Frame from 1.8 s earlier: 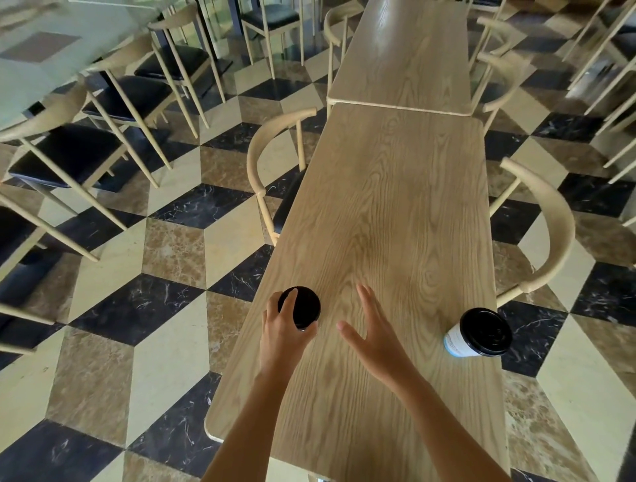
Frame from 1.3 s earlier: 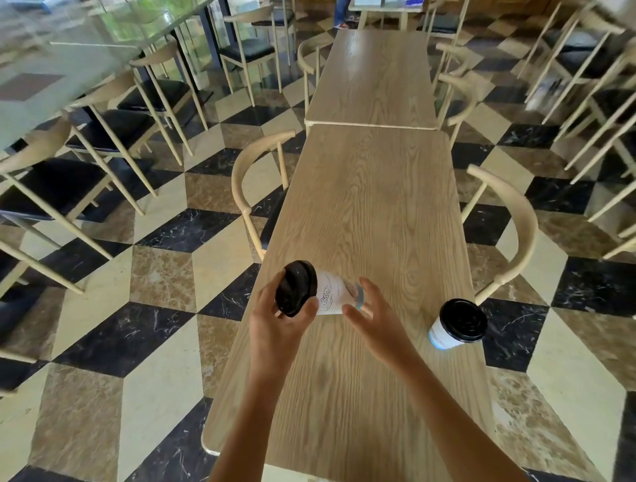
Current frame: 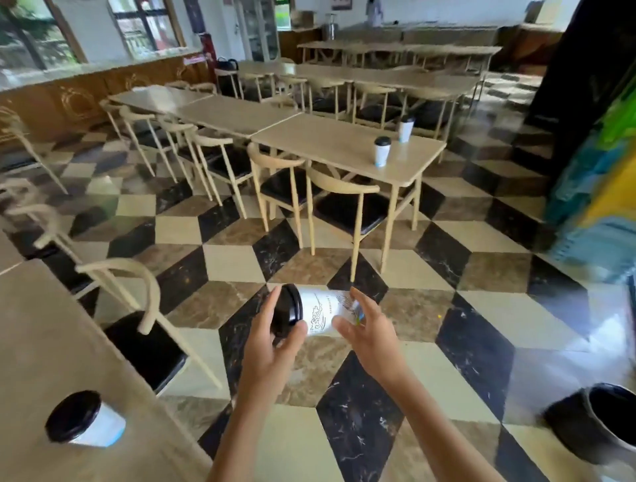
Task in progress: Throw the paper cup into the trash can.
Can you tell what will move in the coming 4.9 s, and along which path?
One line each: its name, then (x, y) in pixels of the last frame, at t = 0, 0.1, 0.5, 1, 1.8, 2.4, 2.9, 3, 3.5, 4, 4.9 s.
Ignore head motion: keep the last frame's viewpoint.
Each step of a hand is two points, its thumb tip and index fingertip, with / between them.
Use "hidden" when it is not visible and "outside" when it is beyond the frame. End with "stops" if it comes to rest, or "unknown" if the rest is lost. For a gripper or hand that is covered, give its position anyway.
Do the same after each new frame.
white paper cup with black lid: (316, 311) (366, 298) (535, 270) outside outside outside outside outside (633, 406) stops
left hand: (304, 324)/(282, 283) (355, 308)/(334, 269) (527, 269)/(512, 234) outside outside outside outside outside (632, 395)/(630, 387) outside outside
right hand: (333, 315)/(350, 286) (383, 305)/(401, 279) (551, 286)/(578, 274) outside outside outside outside outside outside outside outside

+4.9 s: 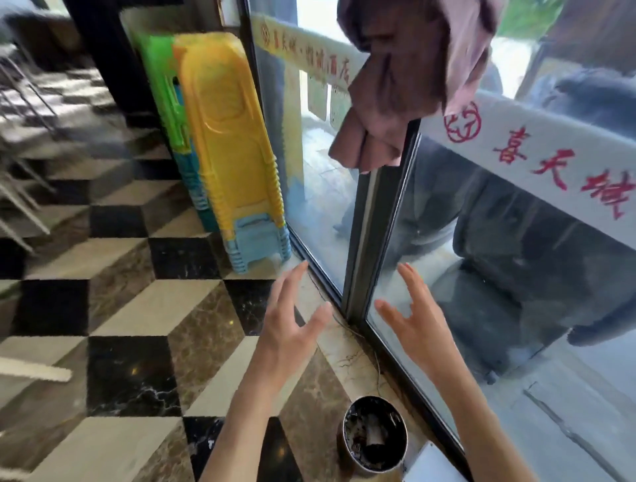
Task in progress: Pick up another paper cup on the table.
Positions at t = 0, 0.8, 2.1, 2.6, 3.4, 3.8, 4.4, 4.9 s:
left hand: (329, 302)/(311, 260) outside unknown
right hand: (373, 298)/(397, 261) outside/(73, 352) unknown

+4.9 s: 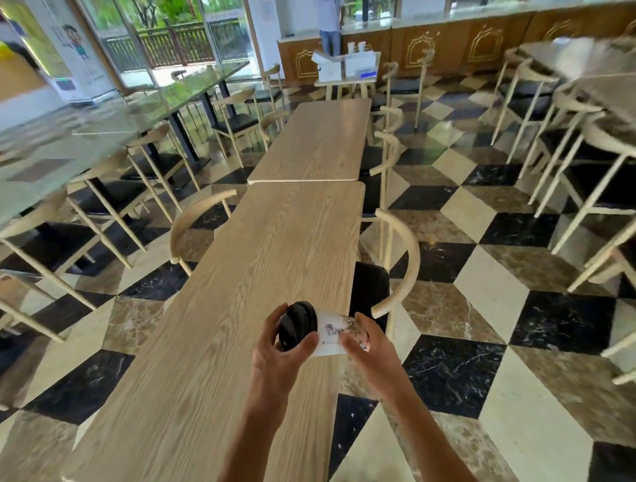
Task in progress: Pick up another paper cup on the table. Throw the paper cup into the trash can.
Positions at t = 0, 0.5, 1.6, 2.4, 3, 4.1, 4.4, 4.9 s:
white paper cup with black lid: (321, 331) (504, 459) hidden hidden hidden hidden hidden hidden
left hand: (319, 340)/(295, 306) outside/(497, 434) unknown
right hand: (340, 334)/(351, 311) outside/(588, 469) unknown

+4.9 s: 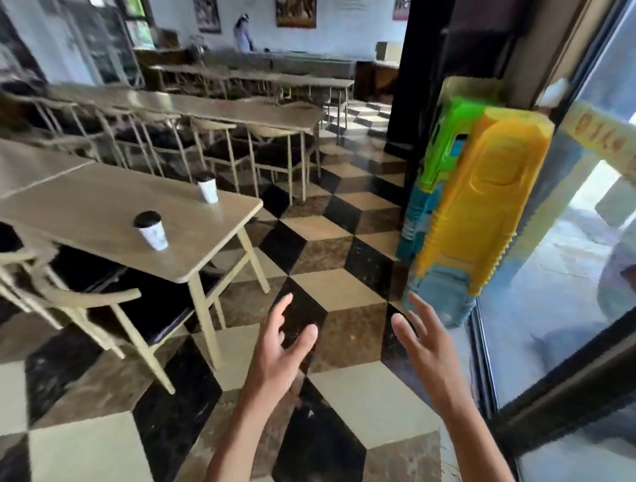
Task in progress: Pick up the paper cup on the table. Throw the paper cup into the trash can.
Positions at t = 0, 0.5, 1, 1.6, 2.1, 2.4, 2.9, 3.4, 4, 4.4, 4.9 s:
white paper cup with black lid: (152, 231) (152, 231) (152, 231) (152, 231) (152, 231) (154, 227) (152, 228) (162, 208) (221, 197) (292, 222) (416, 338)
left hand: (312, 328)/(292, 291) (130, 281)/(110, 264) (152, 228)/(130, 219) (136, 207)/(116, 206) (143, 210)/(124, 210) (157, 202)/(135, 210) (153, 203)/(135, 207) (152, 180)/(140, 181) (208, 174)/(205, 174) (275, 196)/(281, 191) (408, 305)/(419, 297)
right hand: (394, 319)/(405, 289) (202, 256)/(220, 234) (194, 201)/(203, 192) (162, 189)/(170, 188) (155, 195)/(164, 196) (164, 198)/(171, 198) (165, 200)/(171, 202) (169, 186)/(176, 189) (221, 178)/(235, 182) (292, 208)/(308, 215) (422, 335)/(432, 333)

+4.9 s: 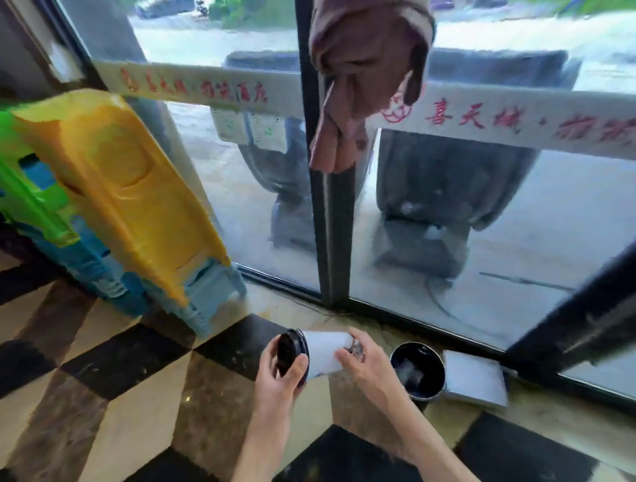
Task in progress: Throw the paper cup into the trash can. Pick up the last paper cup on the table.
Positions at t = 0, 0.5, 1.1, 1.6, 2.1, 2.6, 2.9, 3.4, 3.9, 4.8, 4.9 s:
white paper cup with black lid: (318, 354) (412, 330) (420, 375) (410, 395) (416, 391) stops
left hand: (312, 358)/(287, 335) (417, 305)/(399, 290) (424, 339)/(410, 330) (407, 367)/(398, 360) (410, 357)/(400, 354) (422, 290)/(410, 280) (425, 240)/(403, 228) (300, 241)/(273, 228) outside unknown
right hand: (336, 350)/(337, 340) (436, 315)/(451, 307) (439, 352)/(449, 350) (426, 374)/(435, 372) (436, 363)/(443, 362) (453, 291)/(459, 285) (457, 233)/(463, 226) (338, 232)/(342, 213) outside outside outside

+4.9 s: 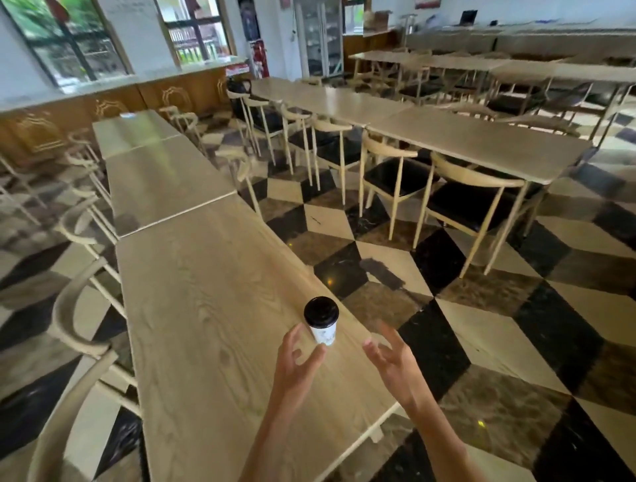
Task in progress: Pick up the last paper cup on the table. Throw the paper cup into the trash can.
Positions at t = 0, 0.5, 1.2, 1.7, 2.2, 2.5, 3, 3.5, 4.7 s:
white paper cup with black lid: (322, 320) (322, 320) (335, 318) (443, 347) outside outside hidden hidden hidden
left hand: (325, 343)/(303, 321) (328, 311)/(309, 297) (341, 309)/(326, 293) (446, 339)/(431, 314) outside unknown
right hand: (363, 339)/(374, 319) (342, 299)/(351, 297) (357, 306)/(365, 308) (471, 350)/(482, 349) outside unknown

